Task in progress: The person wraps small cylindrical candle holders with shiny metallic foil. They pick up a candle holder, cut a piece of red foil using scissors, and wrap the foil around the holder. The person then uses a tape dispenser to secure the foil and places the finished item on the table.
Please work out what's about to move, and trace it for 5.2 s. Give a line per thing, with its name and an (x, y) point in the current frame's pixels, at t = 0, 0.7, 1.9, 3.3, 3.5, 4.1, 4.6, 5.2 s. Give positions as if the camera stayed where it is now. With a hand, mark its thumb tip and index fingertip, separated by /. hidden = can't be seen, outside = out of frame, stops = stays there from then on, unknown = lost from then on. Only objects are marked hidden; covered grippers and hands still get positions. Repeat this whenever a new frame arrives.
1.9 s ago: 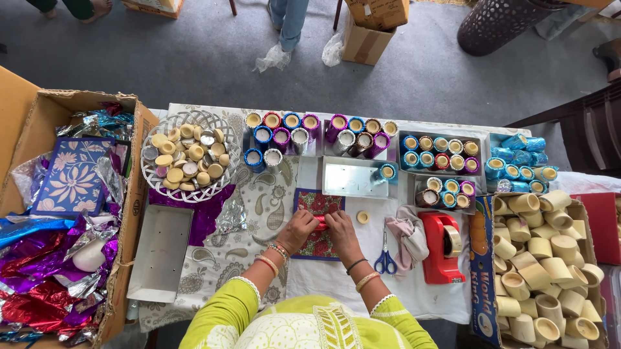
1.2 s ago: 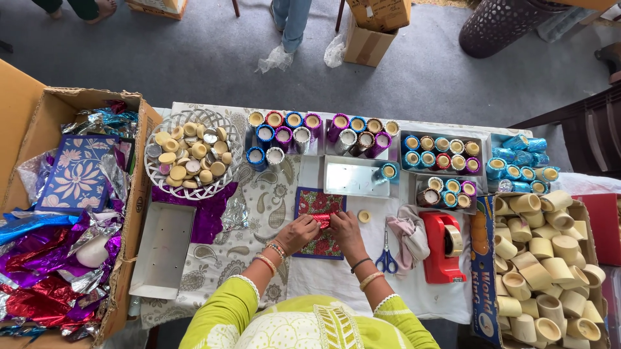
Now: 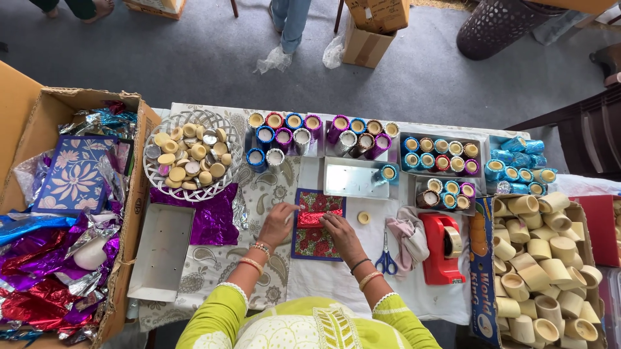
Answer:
left hand: (290, 217)/(297, 206) (298, 213)/(295, 208) (309, 234)/(314, 227) (311, 231)/(317, 219) (309, 229)/(319, 219) (300, 220)/(303, 215) (310, 223)/(321, 214) (307, 223)/(321, 215)
right hand: (333, 231)/(321, 217) (334, 229)/(321, 215) (325, 219)/(321, 208) (331, 224)/(319, 210) (332, 226)/(319, 212) (334, 227)/(320, 214) (333, 231)/(324, 219) (388, 255)/(386, 246)

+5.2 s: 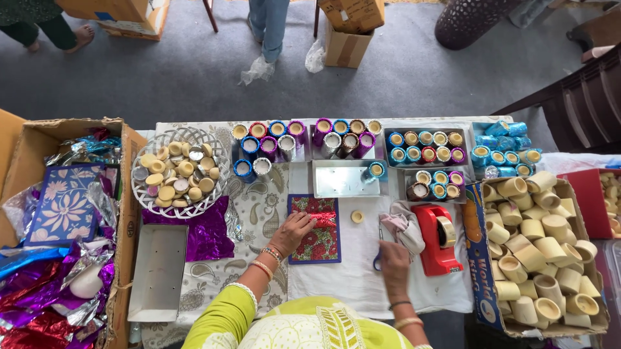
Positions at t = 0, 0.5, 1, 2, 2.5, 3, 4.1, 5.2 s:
piece of clear tape: hidden hidden hidden (449, 270) (454, 274) (449, 277) (321, 215) (328, 216)
right hand: (384, 252)/(381, 243) (457, 263)/(458, 257) (452, 260)/(454, 260) (458, 275)/(464, 272) (452, 273)/(465, 273) (444, 278)/(459, 280) (319, 218)/(327, 212) (334, 216)/(334, 211)

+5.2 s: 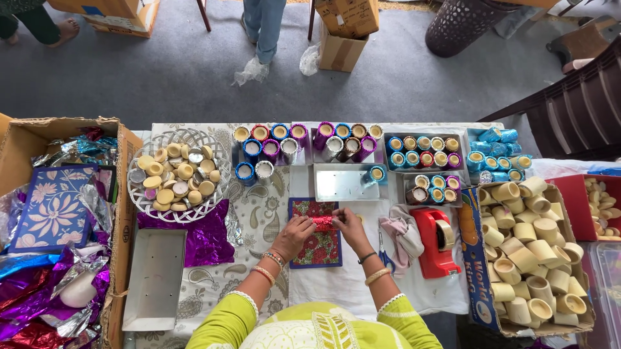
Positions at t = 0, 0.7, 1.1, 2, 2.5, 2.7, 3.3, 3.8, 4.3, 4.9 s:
left hand: (302, 232)/(313, 224) (302, 232)/(314, 224) (303, 233)/(313, 226) (303, 231)/(311, 226) (303, 228)/(313, 219) (314, 228)/(316, 211) (321, 229)/(315, 212) (314, 225)/(312, 211) stops
right hand: (333, 219)/(334, 214) (326, 222)/(325, 220) (319, 222)/(319, 219) (318, 228)/(326, 212) (332, 222)/(343, 214) (337, 231)/(342, 227) (326, 226)/(337, 207) (321, 225)/(328, 206) (318, 222)/(324, 209) (320, 225)/(323, 214)

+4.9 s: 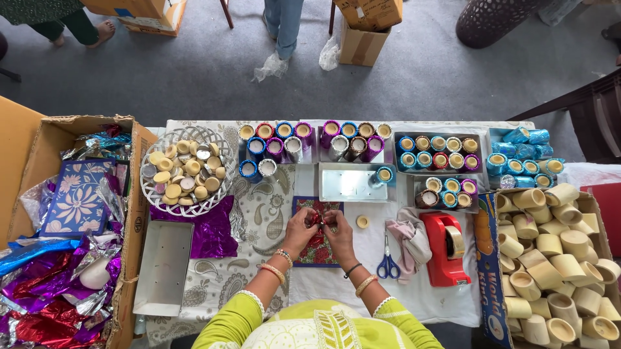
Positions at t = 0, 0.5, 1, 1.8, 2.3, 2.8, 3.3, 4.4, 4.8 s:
red foil-wrapped candle holder: (319, 221) (315, 227) (316, 230) stops
left hand: (317, 225)/(314, 214) (313, 228)/(313, 219) (313, 230)/(313, 221) (315, 236)/(314, 226) (315, 236)/(316, 231) (316, 238)/(317, 234) (317, 236)/(314, 229) (315, 242)/(317, 229) (314, 235)/(315, 228)
right hand: (324, 225)/(327, 214) (322, 231)/(323, 216) (320, 230)/(320, 215) (322, 235)/(320, 230) stops

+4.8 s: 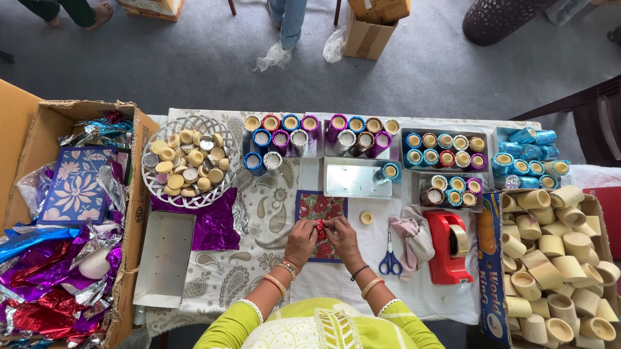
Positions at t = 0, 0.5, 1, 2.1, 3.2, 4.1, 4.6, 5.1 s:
red foil-wrapped candle holder: (320, 228) (320, 228) (318, 227) (319, 227) (312, 218) stops
left hand: (316, 231)/(317, 223) (316, 229)/(317, 224) (317, 238)/(321, 229) (310, 248)/(319, 227) (306, 226)/(312, 216) stops
right hand: (325, 229)/(324, 222) (326, 233)/(324, 227) (324, 229)/(326, 223) (324, 224)/(327, 220) (456, 269)/(461, 270) (465, 280)/(473, 282) (466, 282)/(479, 283) (464, 283)/(480, 284)

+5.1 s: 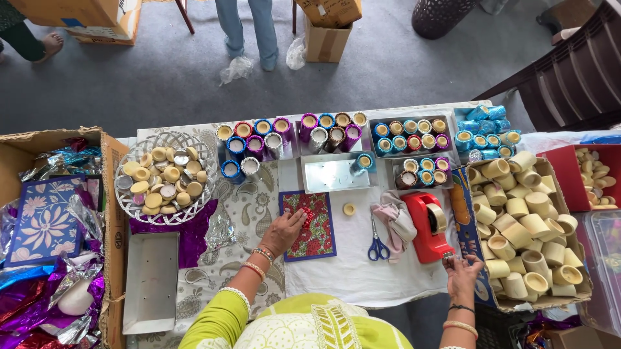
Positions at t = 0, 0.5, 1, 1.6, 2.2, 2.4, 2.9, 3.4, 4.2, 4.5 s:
piece of clear tape: (452, 257) (435, 281) (334, 217) (305, 206) (303, 207) hidden hidden hidden hidden hidden
right hand: (454, 256)/(468, 254) (433, 276)/(445, 277) (330, 221)/(338, 213) (306, 211)/(307, 200) (304, 213)/(302, 202) (306, 213)/(304, 204) (309, 222)/(306, 218) (305, 213)/(309, 204) (304, 213)/(302, 199) (305, 213)/(316, 202)

